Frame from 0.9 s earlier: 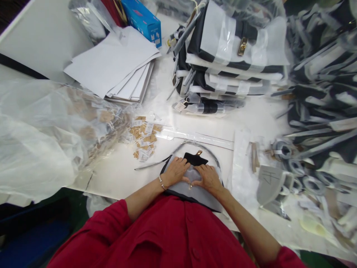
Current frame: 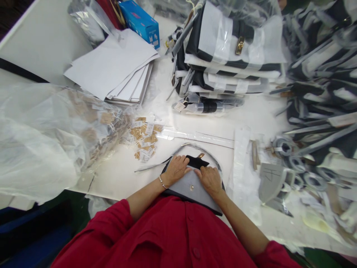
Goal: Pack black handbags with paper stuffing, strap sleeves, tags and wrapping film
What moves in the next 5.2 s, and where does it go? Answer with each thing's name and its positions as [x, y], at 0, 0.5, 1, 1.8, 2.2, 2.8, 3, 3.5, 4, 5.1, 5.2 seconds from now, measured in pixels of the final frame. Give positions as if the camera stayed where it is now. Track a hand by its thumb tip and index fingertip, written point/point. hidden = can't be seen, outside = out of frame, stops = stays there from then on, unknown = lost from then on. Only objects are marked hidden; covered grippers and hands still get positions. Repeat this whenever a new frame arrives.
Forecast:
black handbag with translucent wrapping sheet and gold clasp: [194, 183] [194, 184] [192, 184] [191, 188] [192, 189] [192, 190] [192, 190] [191, 190] [192, 190] [189, 189] [189, 189]
left hand: [190, 169]/[187, 163] [191, 171]/[192, 166] [192, 193]/[195, 175] [189, 194]/[183, 183] [186, 202]/[180, 187] [183, 209]/[184, 196] [182, 208]/[185, 199] [188, 196]/[187, 196] [191, 192]/[188, 193] stops
right hand: [196, 170]/[202, 172] [200, 170]/[203, 173] [204, 163]/[210, 157] [197, 192]/[194, 192] [192, 197]/[190, 199] [189, 197]/[188, 194] [190, 198]/[189, 192] [190, 196]/[196, 192] [193, 194]/[191, 190] [195, 187]/[197, 185] [194, 187]/[197, 185]

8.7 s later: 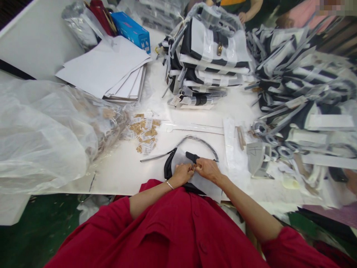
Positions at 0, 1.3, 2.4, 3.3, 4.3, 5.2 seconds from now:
left hand: [192, 172]/[191, 173] [193, 167]/[191, 169] [191, 170]/[191, 173] [193, 169]/[192, 172] [199, 164]/[198, 166] [199, 157]/[198, 158]
right hand: [198, 166]/[199, 168] [193, 168]/[196, 169] [195, 167]/[196, 169] [194, 167]/[196, 169] [200, 164]/[202, 166] [201, 158]/[205, 162]

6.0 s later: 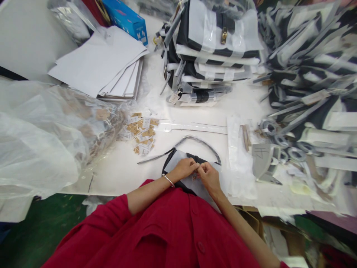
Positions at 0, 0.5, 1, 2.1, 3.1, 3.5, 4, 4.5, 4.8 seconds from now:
right hand: [199, 166]/[199, 170] [202, 167]/[202, 171] [200, 169]/[203, 168] [201, 169]/[201, 170] [199, 168]/[200, 171] [204, 173]/[205, 177] [210, 181]/[211, 188] [225, 222]/[227, 229] [206, 168]/[204, 168]

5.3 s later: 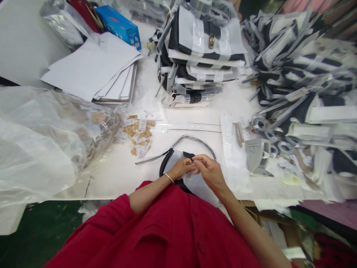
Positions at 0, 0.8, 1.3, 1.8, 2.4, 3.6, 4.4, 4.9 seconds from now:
black handbag with translucent wrapping sheet and gold clasp: [189, 173] [189, 174] [190, 174] [190, 175] [193, 169] [196, 170] stops
left hand: [197, 167]/[193, 168] [189, 180]/[189, 177] [186, 178]/[185, 180] [186, 190]/[187, 188] [190, 178]/[191, 178] [191, 181]/[194, 179] [191, 181]/[196, 178] [193, 181]/[198, 178]
right hand: [199, 162]/[197, 161] [194, 170]/[196, 171] [188, 178]/[192, 179] [190, 180]/[190, 180] [195, 171]/[195, 170] [196, 173]/[196, 173] [197, 174]/[194, 175] [198, 176]/[196, 174]

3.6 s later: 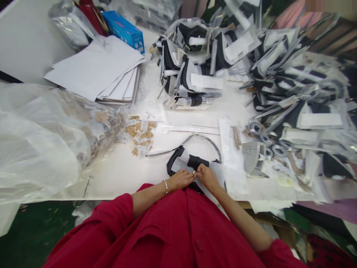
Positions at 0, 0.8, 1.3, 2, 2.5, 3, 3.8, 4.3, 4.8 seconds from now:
left hand: [191, 181]/[193, 180] [190, 181]/[195, 179] [193, 182]/[197, 179] [192, 181]/[195, 179] [191, 182]/[195, 179] [189, 184]/[193, 183] [187, 155]/[185, 153] [185, 147]/[182, 150] [176, 153]/[174, 156]
right hand: [196, 174]/[196, 174] [196, 175]/[194, 176] [197, 176]/[196, 174] [196, 175]/[195, 174] [196, 175]/[194, 175] [190, 173]/[194, 181] [224, 171]/[228, 170] [215, 175]/[214, 173] [216, 169]/[215, 174]

